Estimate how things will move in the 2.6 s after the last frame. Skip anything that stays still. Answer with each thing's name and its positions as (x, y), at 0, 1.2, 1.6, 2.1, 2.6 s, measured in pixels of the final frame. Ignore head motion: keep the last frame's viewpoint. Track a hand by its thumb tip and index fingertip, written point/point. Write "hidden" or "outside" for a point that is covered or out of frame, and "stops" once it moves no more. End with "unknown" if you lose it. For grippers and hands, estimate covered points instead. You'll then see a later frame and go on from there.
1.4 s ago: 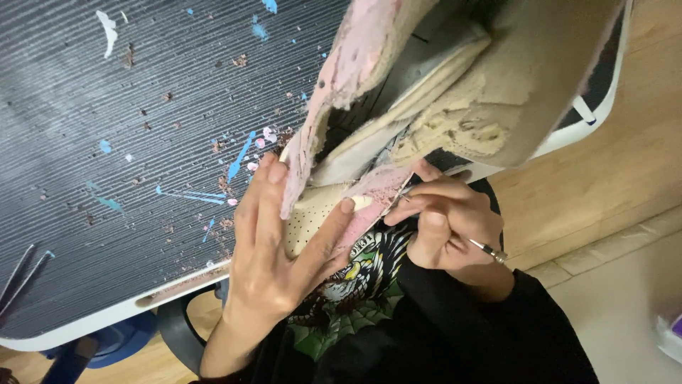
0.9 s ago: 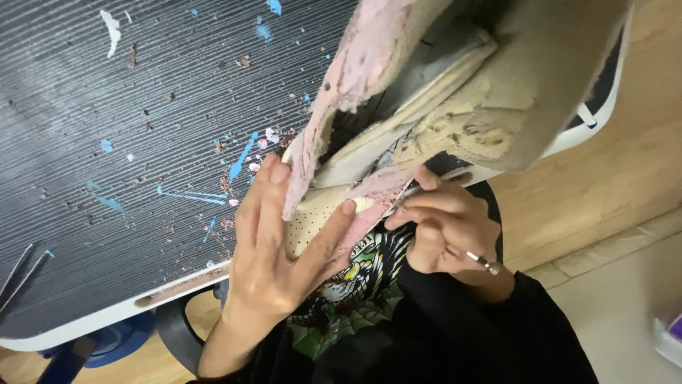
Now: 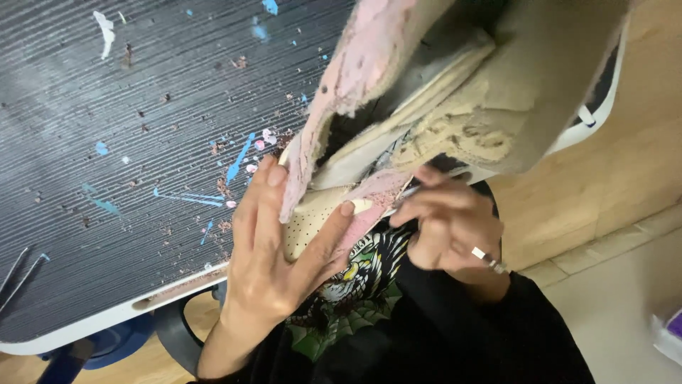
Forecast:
metal craft knife: (456, 235) (441, 246) (443, 241) (437, 250) (440, 249)
left hand: (350, 230)/(338, 199) (353, 224)/(340, 199) (354, 232)/(344, 199) (349, 239)/(344, 201) (356, 243)/(341, 201)

